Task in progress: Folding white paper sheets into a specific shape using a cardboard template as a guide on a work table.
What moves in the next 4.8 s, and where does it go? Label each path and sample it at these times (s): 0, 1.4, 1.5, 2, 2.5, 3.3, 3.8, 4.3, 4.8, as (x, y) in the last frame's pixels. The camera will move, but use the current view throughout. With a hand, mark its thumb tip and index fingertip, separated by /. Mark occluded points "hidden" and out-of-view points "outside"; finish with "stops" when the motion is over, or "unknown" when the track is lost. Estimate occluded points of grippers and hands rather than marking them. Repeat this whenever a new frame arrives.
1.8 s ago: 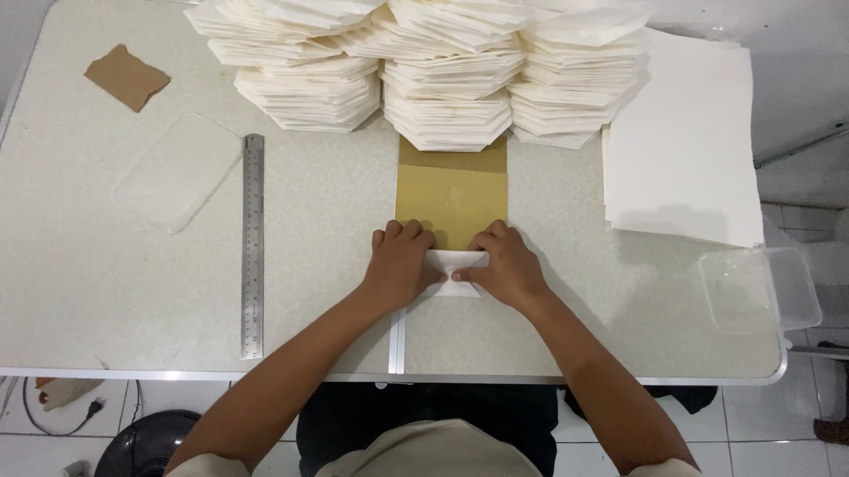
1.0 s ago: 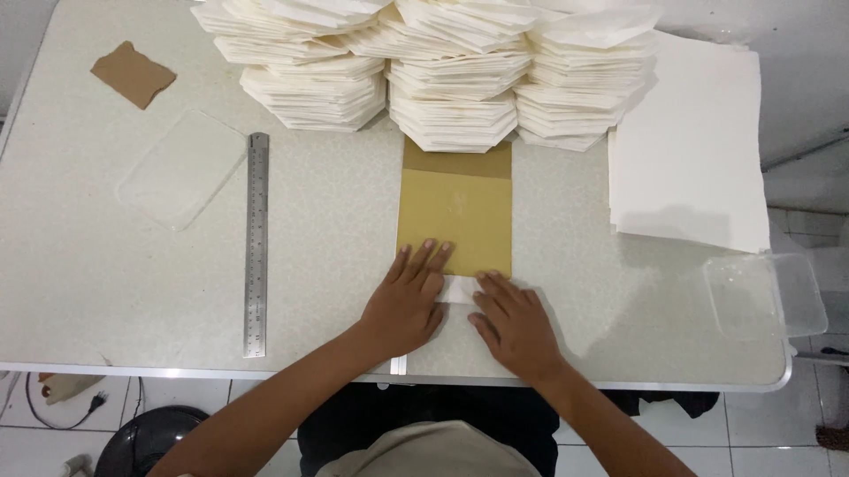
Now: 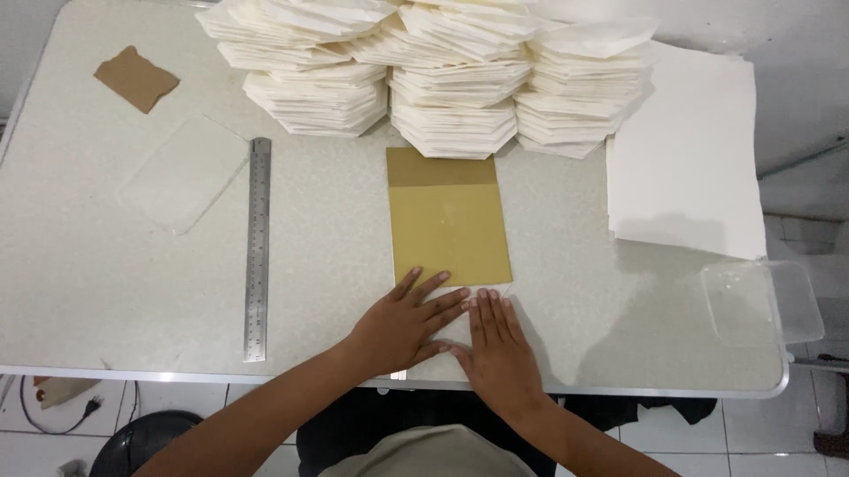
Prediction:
mustard-yellow cardboard template: (448, 219) (437, 217) (436, 216) (458, 233) (470, 249) (478, 262) (474, 254) (487, 232) (492, 220)
folded white paper bag: (458, 298) (446, 287) (446, 281) (476, 289) (481, 304) (483, 301) (484, 278) (466, 297) (433, 266)
left hand: (453, 350)/(470, 302) (442, 297)/(457, 275) (440, 291)/(456, 269) (465, 292)/(479, 276) (474, 311)/(484, 300) (462, 308)/(470, 300) (443, 271)/(448, 262) (439, 274)/(439, 275) (399, 263)/(375, 232)
right hand: (449, 346)/(474, 300) (512, 267)/(498, 246) (508, 269)/(495, 247) (490, 291)/(482, 285) (491, 305)/(488, 298) (522, 318)/(520, 304) (523, 283)/(526, 277) (499, 294)/(492, 295) (500, 279)/(496, 285)

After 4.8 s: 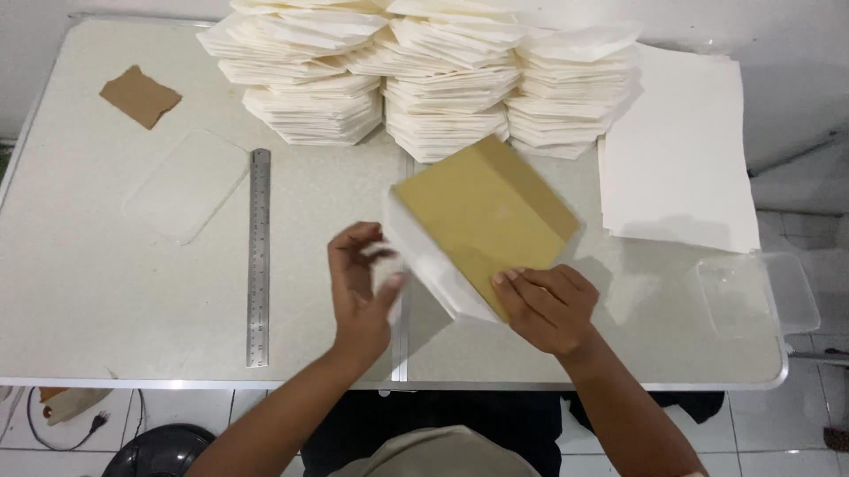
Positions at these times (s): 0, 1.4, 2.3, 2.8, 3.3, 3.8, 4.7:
mustard-yellow cardboard template: (487, 223) (510, 242) (517, 270) (520, 273) (475, 292) (469, 289) (462, 289)
folded white paper bag: (431, 268) (356, 247) (496, 249) (504, 252) (478, 293) stops
left hand: (397, 264)/(374, 236) (320, 249)/(326, 256) (449, 251)/(437, 248) (452, 240)/(455, 225) (422, 283)/(402, 256) (413, 287)/(395, 255) (408, 290)/(411, 251)
right hand: (496, 279)/(492, 286) (575, 229)/(574, 245) (586, 260)/(585, 271) (613, 263)/(591, 272) (552, 278)/(548, 293) (421, 343)/(415, 279) (415, 291)/(432, 230)

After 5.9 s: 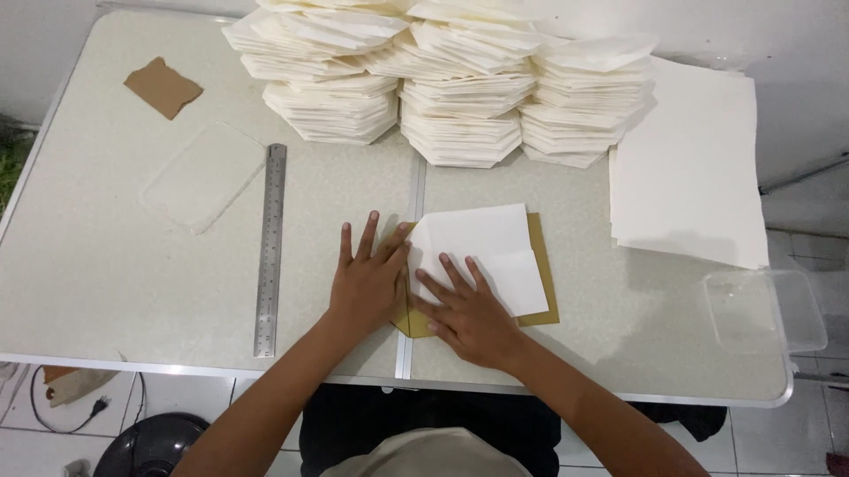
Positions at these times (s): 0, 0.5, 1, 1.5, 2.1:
left hand: (401, 272)/(409, 248) (417, 272)/(427, 236) stops
right hand: (428, 324)/(404, 299) (426, 308)/(423, 261) (447, 365)/(431, 322) (529, 340)/(526, 309) (430, 324)/(448, 280)

